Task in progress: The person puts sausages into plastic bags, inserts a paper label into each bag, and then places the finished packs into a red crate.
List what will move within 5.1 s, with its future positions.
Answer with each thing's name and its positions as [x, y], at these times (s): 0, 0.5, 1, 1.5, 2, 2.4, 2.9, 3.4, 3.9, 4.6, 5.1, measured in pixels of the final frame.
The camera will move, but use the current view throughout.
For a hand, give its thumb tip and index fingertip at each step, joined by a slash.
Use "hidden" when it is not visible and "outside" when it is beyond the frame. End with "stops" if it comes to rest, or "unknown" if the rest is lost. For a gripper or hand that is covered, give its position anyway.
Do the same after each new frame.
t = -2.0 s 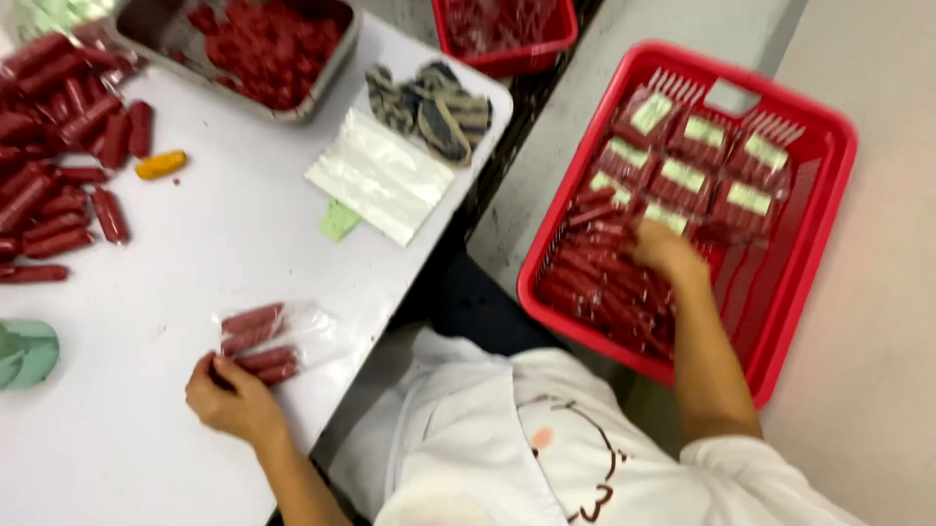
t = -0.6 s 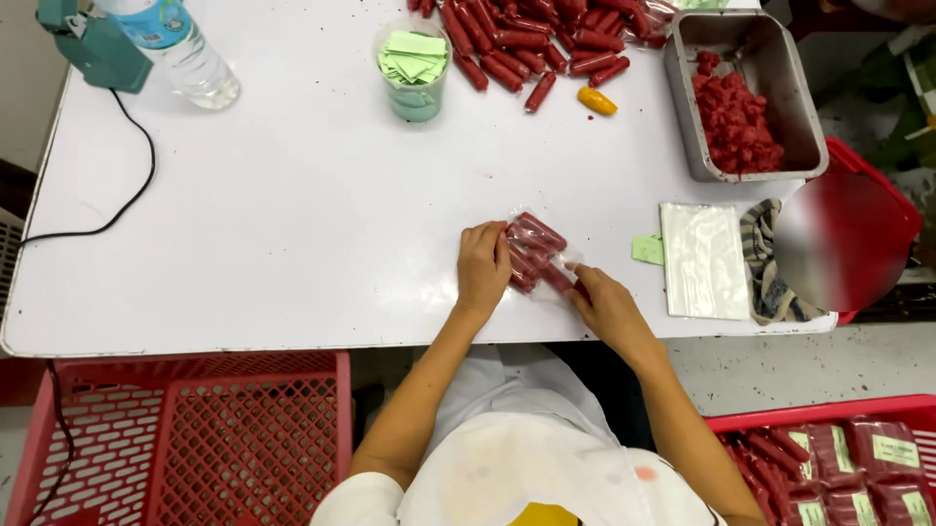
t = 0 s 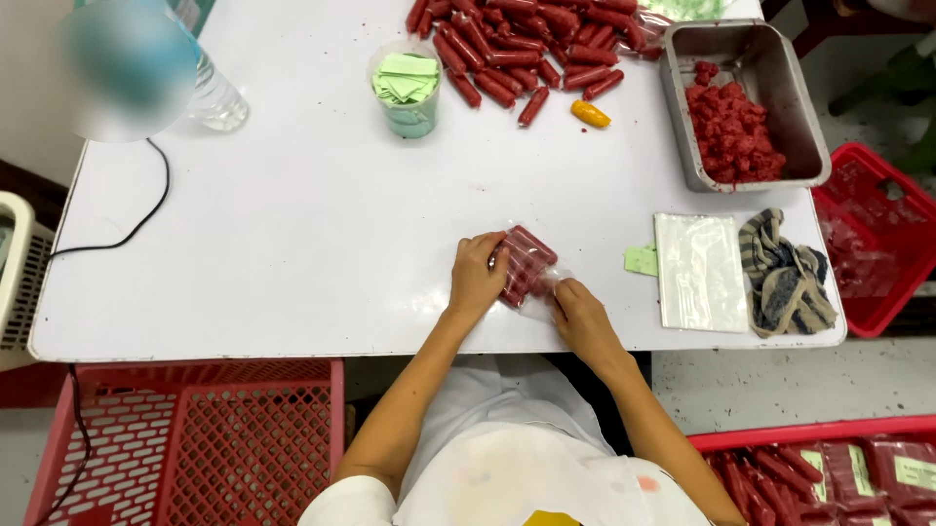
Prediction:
clear plastic bag of sausages: [528, 269] [519, 258] [511, 279] [506, 272] [516, 256] [504, 246] [505, 250] [493, 252] [500, 253] [500, 260] [500, 264]
left hand: [506, 251]/[506, 238] [571, 328]/[559, 281] [504, 325]/[487, 307] [530, 318]/[529, 288] [543, 264]/[546, 242] [559, 281]/[556, 275] [531, 281]/[550, 274] [500, 326]/[505, 312] [518, 283]/[523, 282] [529, 310]/[529, 311] [656, 321]/[659, 317]
right hand: [553, 305]/[551, 300] [564, 292]/[589, 289] [527, 313]/[538, 279] [539, 315]/[545, 290] [555, 291]/[555, 290] [553, 286]/[557, 294] [561, 294]/[559, 283] [490, 282]/[493, 248] [546, 314]/[554, 281] [673, 304]/[680, 295] [705, 330]/[712, 319]

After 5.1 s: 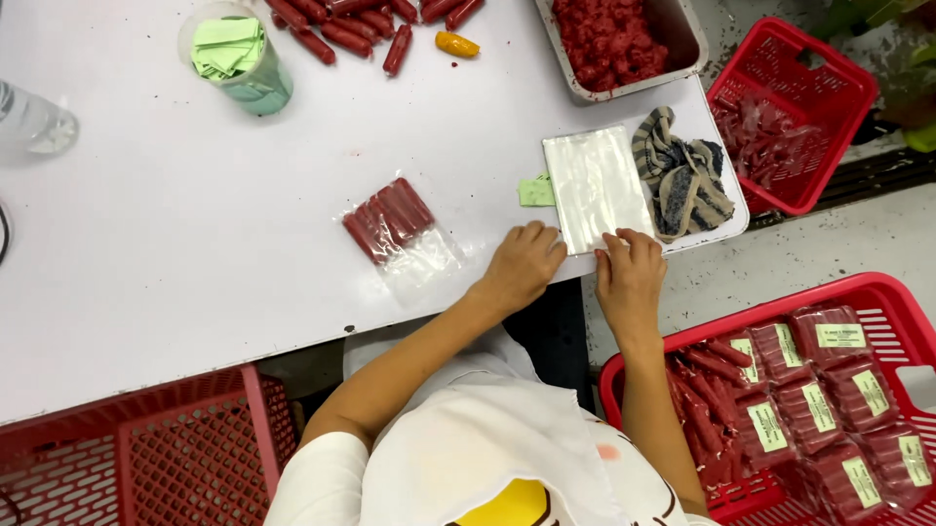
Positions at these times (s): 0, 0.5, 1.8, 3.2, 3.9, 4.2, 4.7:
clear plastic bag of sausages: [395, 229] [395, 229] [395, 229] [395, 229] [393, 254] [411, 249] [423, 249]
green paper label: [537, 191] [537, 191] [532, 247] [463, 304] [407, 259] [408, 253] [414, 258]
left hand: [556, 252]/[559, 248] [482, 294]/[486, 278] [506, 256]/[494, 219] [351, 372]/[345, 351] [430, 290]/[437, 295] [392, 276]/[390, 254] [437, 254]/[433, 237]
right hand: [602, 251]/[606, 239] [521, 250]/[501, 244] [530, 241]/[524, 238] [458, 299]/[462, 305] [414, 256]/[420, 271] [426, 257]/[426, 257] [464, 322]/[446, 289]

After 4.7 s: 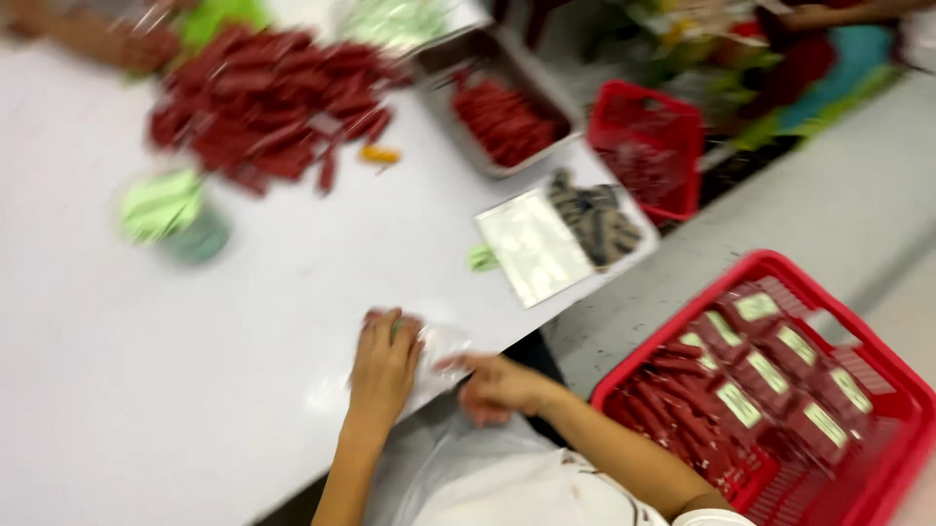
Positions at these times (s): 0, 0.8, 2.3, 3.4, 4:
clear plastic bag of sausages: [405, 339] [396, 345] [404, 311] [173, 399] [173, 399]
clear plastic bag: hidden hidden hidden [536, 237] [559, 262]
green paper label: [401, 346] [391, 351] [400, 323] [168, 400] [168, 400]
left hand: [420, 340]/[413, 325] [385, 317]/[378, 296] [380, 349]/[351, 322] [554, 295]/[568, 281] [602, 293]/[590, 289]
right hand: [466, 396]/[438, 370] [421, 309]/[411, 303] [408, 329]/[404, 286] [606, 297]/[601, 282] [594, 297]/[588, 295]

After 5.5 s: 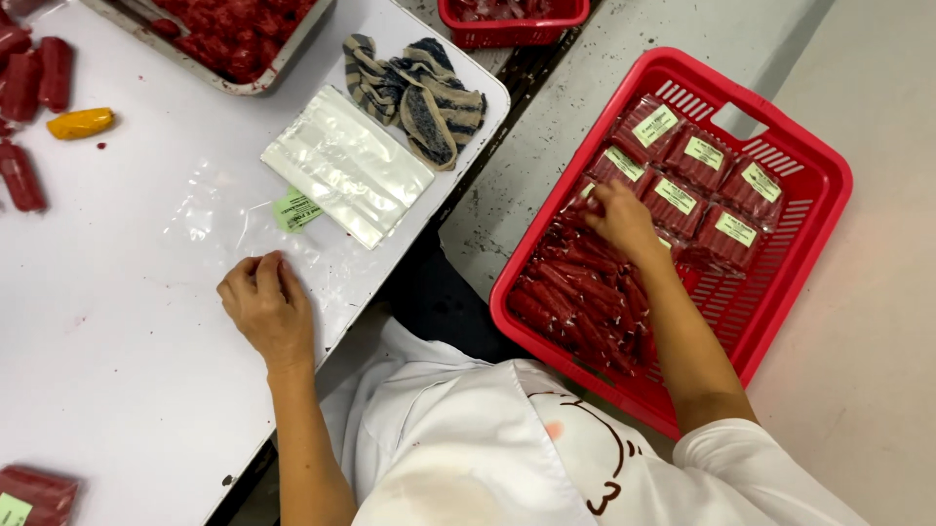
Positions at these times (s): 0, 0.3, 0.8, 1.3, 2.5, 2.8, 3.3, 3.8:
clear plastic bag: [249, 234] [248, 225] [242, 220] [235, 228] [158, 329] [234, 324] [193, 334] [231, 336]
bunch of red sausages: hidden [602, 204] [586, 211] [658, 223] [559, 272] [301, 322] [255, 333] [217, 363]
left hand: [276, 264]/[275, 259] [282, 263]/[282, 257] [284, 259]/[284, 255] [281, 268]/[275, 262] [185, 349]/[193, 346] [289, 332]/[295, 320] [257, 344]/[256, 331] [287, 349]/[286, 340]
right hand: [586, 226]/[595, 207] [613, 206]/[624, 198] [578, 234]/[587, 197] [678, 218]/[665, 195] [576, 245]/[577, 241] [326, 333]/[318, 286] [276, 345]/[271, 314] [277, 366]/[254, 352]

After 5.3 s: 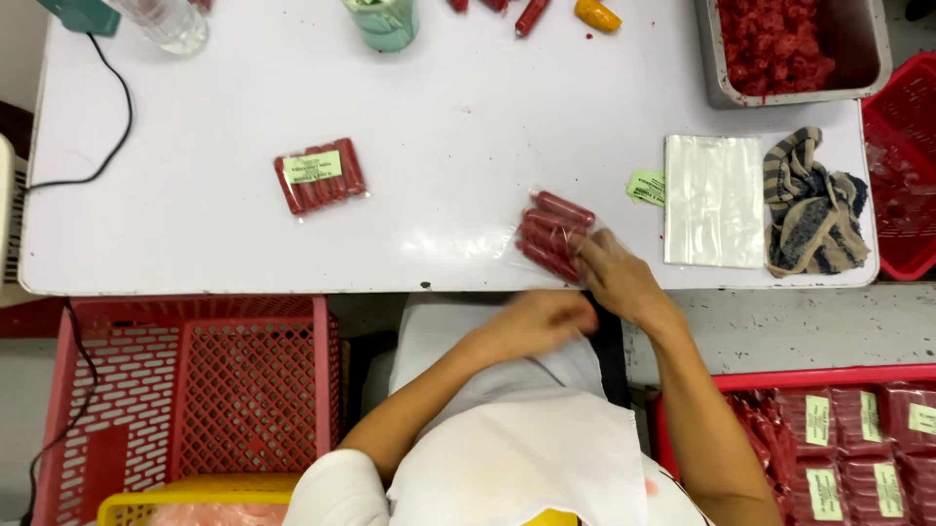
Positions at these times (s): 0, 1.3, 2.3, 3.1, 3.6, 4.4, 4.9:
clear plastic bag: [560, 237] [556, 224] [552, 208] [539, 199] [531, 213] [522, 206] [528, 192]
bunch of red sausages: [554, 235] [547, 214] [551, 207] [538, 193] [531, 205] [520, 198] [526, 179]
single red sausage: hidden [828, 457] [566, 212] hidden hidden hidden hidden
left hand: [584, 328]/[594, 317] [545, 192]/[543, 189] [531, 209]/[527, 180] [582, 276]/[582, 224] [507, 267]/[509, 257] [534, 248]/[535, 237] [566, 204]/[558, 180]
right hand: [582, 267]/[566, 245] [817, 463]/[813, 454] [570, 228]/[578, 210] [584, 252]/[617, 220] [524, 254]/[540, 200] [555, 243]/[550, 201] [572, 259]/[574, 238]

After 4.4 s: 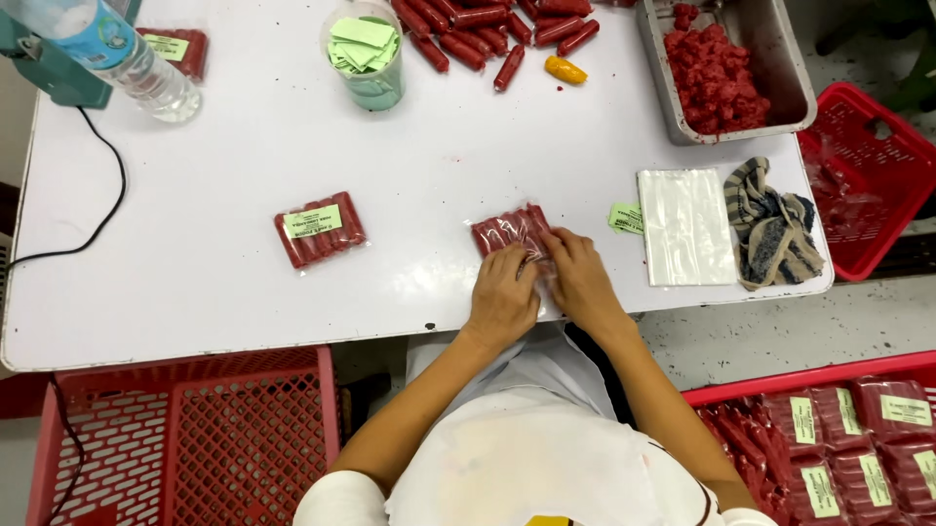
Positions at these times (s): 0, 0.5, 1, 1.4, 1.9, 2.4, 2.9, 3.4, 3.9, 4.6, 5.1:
clear plastic bag: [515, 241] [519, 228] [520, 235] [519, 232] [522, 228] [546, 275] [545, 273] [550, 284] [496, 249] [460, 271] [468, 252]
green paper label: [626, 218] [626, 218] [624, 218] [621, 252] [580, 304] [547, 279] [549, 272] [549, 297] [495, 254] hidden hidden
bunch of red sausages: [512, 234] [515, 216] [516, 224] [516, 222] [518, 218] [541, 271] [540, 270] [540, 281] [498, 257] [461, 272] [468, 252]
left hand: [533, 279]/[533, 269] [556, 237]/[547, 215] [574, 298]/[582, 297] [616, 257]/[611, 225] [536, 271]/[540, 268] [591, 328]/[614, 312] [543, 298]/[544, 278] [597, 260]/[598, 253] [494, 231]/[485, 218] [454, 249]/[447, 234] [443, 270]/[431, 246]
right hand: [549, 272]/[542, 235] [567, 286]/[566, 267] [626, 231]/[633, 233] [637, 268]/[634, 258] [593, 303]/[592, 304] [562, 288]/[563, 286] [577, 299]/[572, 284] [597, 324]/[587, 319] [509, 230]/[532, 164] [474, 275]/[462, 258] [472, 267]/[477, 234]

